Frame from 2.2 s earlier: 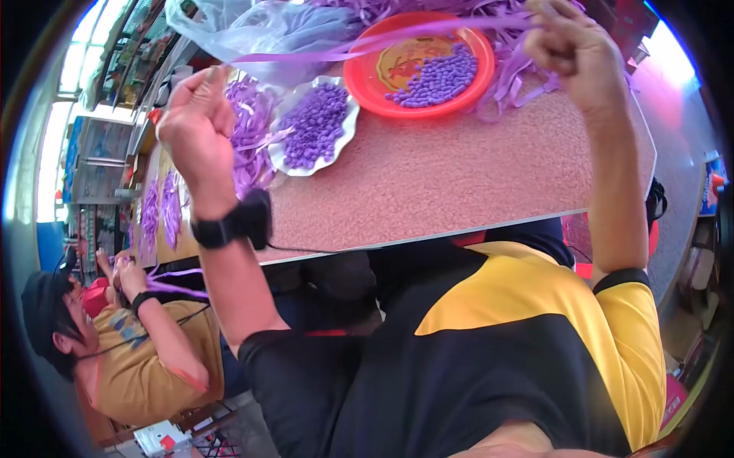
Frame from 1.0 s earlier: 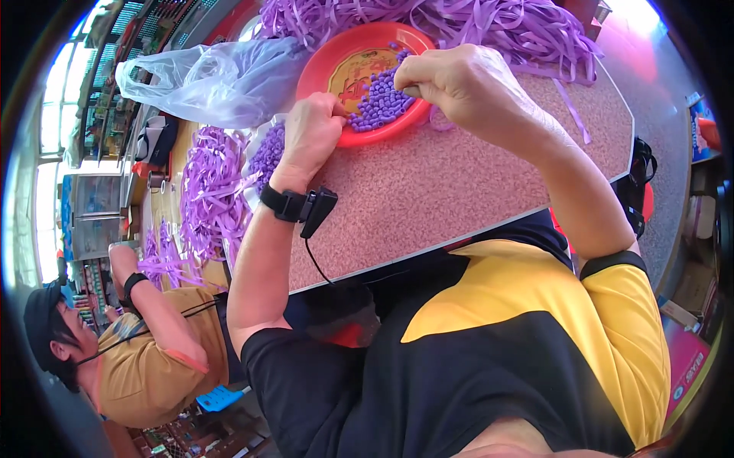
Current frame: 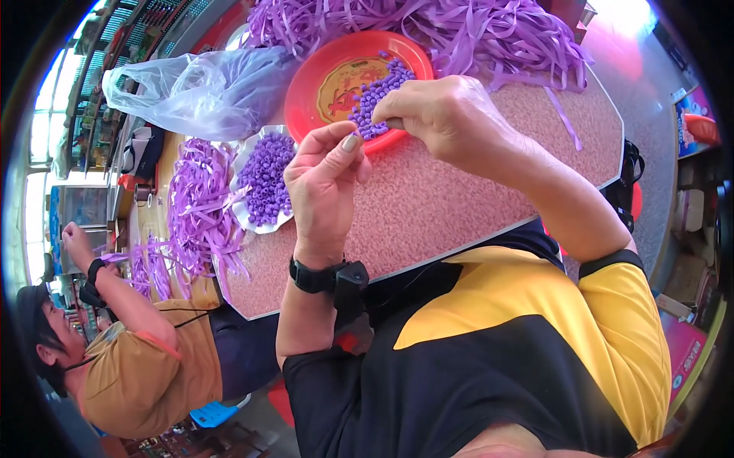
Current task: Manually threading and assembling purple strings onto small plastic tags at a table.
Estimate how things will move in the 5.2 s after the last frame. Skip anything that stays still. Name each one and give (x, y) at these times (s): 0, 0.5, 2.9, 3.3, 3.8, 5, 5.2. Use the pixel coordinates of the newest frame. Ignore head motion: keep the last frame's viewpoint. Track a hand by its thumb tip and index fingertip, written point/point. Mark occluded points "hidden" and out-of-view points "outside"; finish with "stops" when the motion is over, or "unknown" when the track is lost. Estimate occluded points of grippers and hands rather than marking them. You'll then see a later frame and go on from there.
thin metal needle: (376, 125) (370, 140) (360, 171) (361, 162) (359, 164) hidden hidden
small purple bead: hidden hidden (323, 203) (355, 171) (351, 170) (340, 146) hidden
left hand: (347, 136)/(350, 124) (364, 152)/(358, 140) (321, 210)/(322, 197) (344, 175)/(355, 163) (339, 174)/(355, 163) (324, 151)/(345, 149) (323, 153)/(346, 151)
right hand: (401, 119)/(387, 111) (395, 138)/(384, 134) (405, 155)/(381, 153) (397, 154)/(375, 148) (407, 157)/(374, 152) (389, 154)/(360, 138) (387, 154)/(356, 143)

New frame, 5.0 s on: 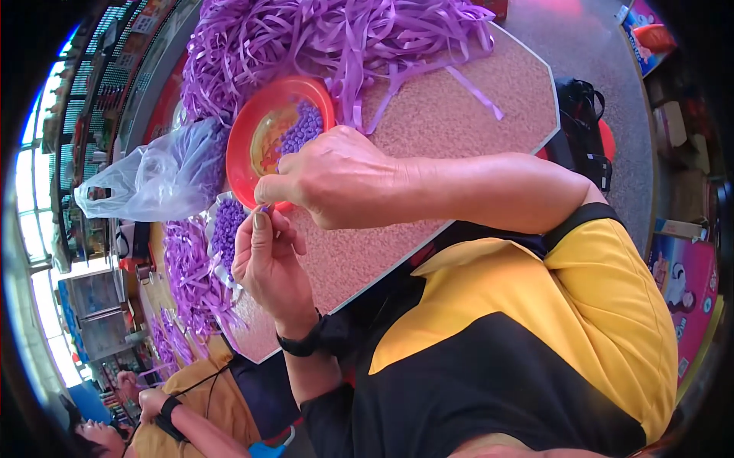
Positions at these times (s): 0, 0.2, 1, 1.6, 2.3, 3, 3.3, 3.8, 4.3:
purple ribbon: hidden hidden (353, 131) (309, 197) (308, 204) (317, 221) (322, 237) (337, 235) (322, 242)
left hand: (250, 218)/(269, 209) (251, 219)/(270, 209) (355, 158)/(347, 156) (290, 244)/(297, 233) (292, 244)/(301, 238) (249, 285)/(248, 272) (234, 297)/(231, 278) (246, 286)/(248, 274) (294, 259)/(300, 249)
right hand: (305, 199)/(277, 195) (302, 201)/(274, 202) (286, 75)/(268, 65) (300, 169)/(284, 173) (268, 197)/(260, 204) (391, 149)/(380, 151) (440, 159)/(427, 160) (371, 138)/(349, 140) (314, 239)/(301, 237)

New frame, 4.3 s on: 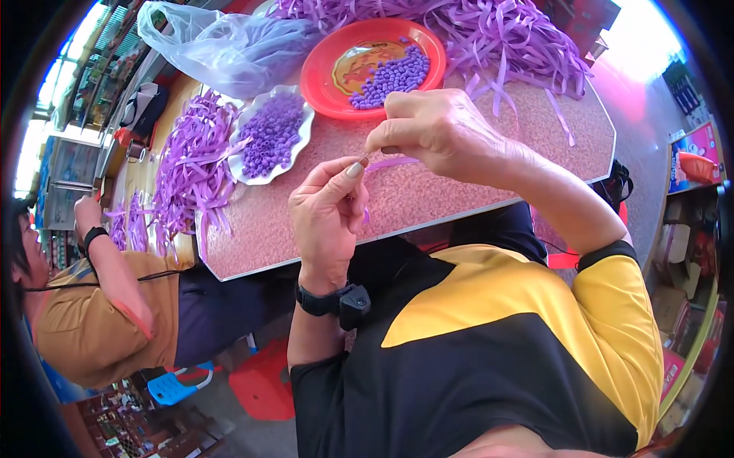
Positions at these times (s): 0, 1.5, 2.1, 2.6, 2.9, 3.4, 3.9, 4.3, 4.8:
purple ribbon: (390, 163) (389, 161) (400, 159) (391, 156) (404, 153) (362, 161) (384, 166) (408, 188) (402, 195)
thin metal needle: (368, 155) (373, 152) (380, 147) (391, 131) (399, 121) (371, 153) (368, 149) (366, 147) (368, 132)
small purple bead: hidden (379, 149) hidden hidden hidden (358, 178) hidden hidden hidden
small purple bead: hidden (367, 156) hidden hidden hidden (347, 188) hidden hidden hidden
left hand: (353, 165)/(360, 161) (357, 162)/(357, 162) (379, 156)/(372, 152) (375, 182)/(367, 175) (364, 170)/(355, 162) (392, 185)/(358, 168) (399, 177)/(378, 164) (373, 146)/(385, 153) (376, 148)/(384, 152)
right hand: (389, 153)/(380, 144) (403, 141)/(391, 131) (404, 140)/(397, 132) (402, 137)/(399, 130) (401, 125)/(400, 119) (396, 153)/(388, 152) (396, 164)/(390, 153) (394, 160)/(390, 148) (396, 145)/(394, 139)

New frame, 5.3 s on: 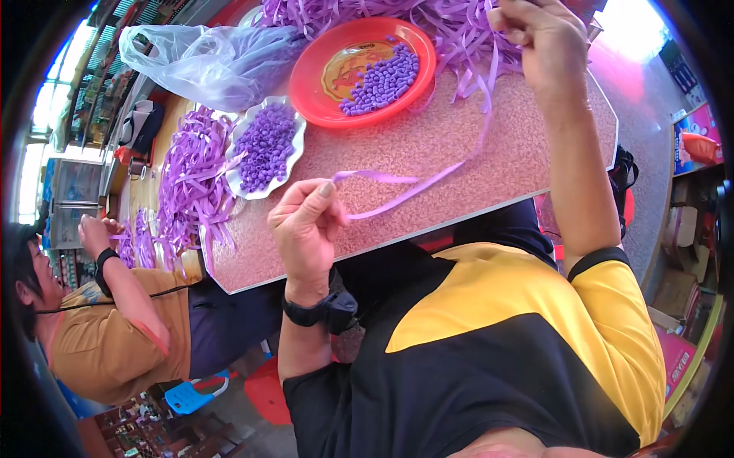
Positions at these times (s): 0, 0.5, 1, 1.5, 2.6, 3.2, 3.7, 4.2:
purple ribbon: (442, 175) (415, 191) (346, 62) (293, 90) hidden hidden hidden hidden
thin metal needle: (357, 138) (358, 131) hidden hidden (349, 123) (352, 136) (337, 153) (345, 145)
small purple bead: hidden hidden hidden hidden hidden (272, 186) (307, 163) (324, 152)
left hand: (327, 182)/(335, 183) (358, 165)/(361, 164) (296, 157)/(315, 155) (152, 140)/(168, 134) (289, 191)/(278, 179) (278, 192)/(272, 174) (298, 172)/(313, 152) (325, 160)/(328, 139)
right hand: (497, 9)/(486, 2) (381, 159)/(377, 161) (419, 61)/(401, 48) (474, 29)/(468, 42) (395, 111)/(386, 108) (385, 126)/(370, 119) (382, 143)/(357, 134) (385, 141)/(364, 132)

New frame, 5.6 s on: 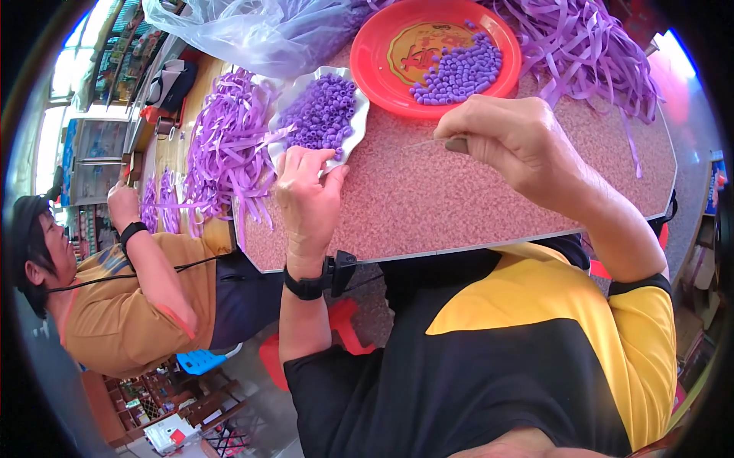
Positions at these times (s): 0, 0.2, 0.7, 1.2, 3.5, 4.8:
thin metal needle: (427, 142) (427, 144) (418, 153) (410, 161) (431, 157) (570, 19)
small purple bead: hidden (340, 161) (360, 172) (394, 166) (421, 161) hidden
left hand: (341, 173)/(331, 156) (339, 174)/(333, 160) (367, 175)/(356, 171) (400, 172)/(392, 166) (417, 170)/(409, 173) (519, 72)/(527, 67)
right hand: (463, 140)/(452, 131) (463, 141)/(452, 131) (457, 156)/(432, 143) (471, 156)/(432, 148) (457, 159)/(446, 146) (592, 62)/(572, 37)

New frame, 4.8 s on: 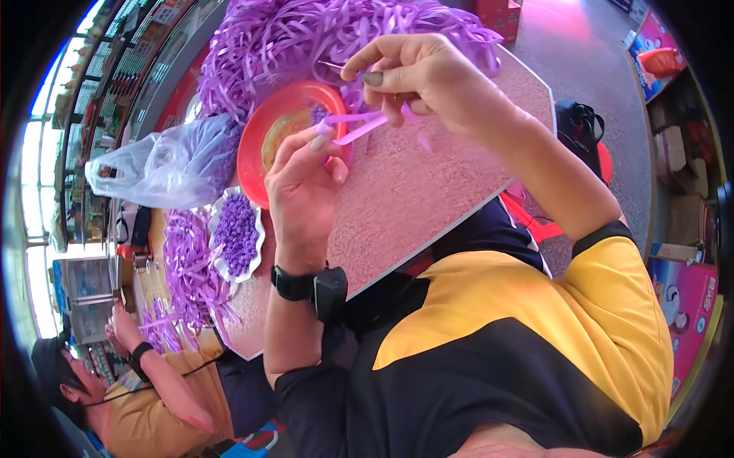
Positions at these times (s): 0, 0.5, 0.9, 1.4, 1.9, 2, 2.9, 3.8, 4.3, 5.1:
purple ribbon: (361, 124) (312, 171) (295, 200) (287, 229) (298, 233) (291, 237) (289, 237) (290, 253) (290, 228) (265, 229)
thin metal needle: (331, 64) (332, 105) (332, 129) (307, 177) (281, 236) (278, 243) (295, 246) (301, 238) (304, 229) hidden
small purple bead: hidden hidden hidden hidden hidden hidden hidden (303, 235) (296, 247) hidden
small purple bead: hidden hidden hidden hidden hidden hidden hidden (299, 242) (288, 257) hidden
left hand: (319, 140)/(327, 129) (258, 217)/(257, 201) (230, 259)/(221, 248) (204, 294)/(196, 279) (269, 264)/(274, 254) (273, 262)/(278, 252) (295, 254)/(293, 241) (318, 241)/(304, 228) (313, 239)/(302, 237) (152, 248)/(163, 239)
right hand: (368, 83)/(345, 76) (341, 128)/(334, 125) (351, 131)/(344, 129) (370, 140)/(358, 144) (314, 197)/(285, 207) (311, 210)/(283, 223) (322, 232)/(300, 229) (325, 222)/(313, 217) (324, 208)/(316, 207) (337, 38)/(322, 51)

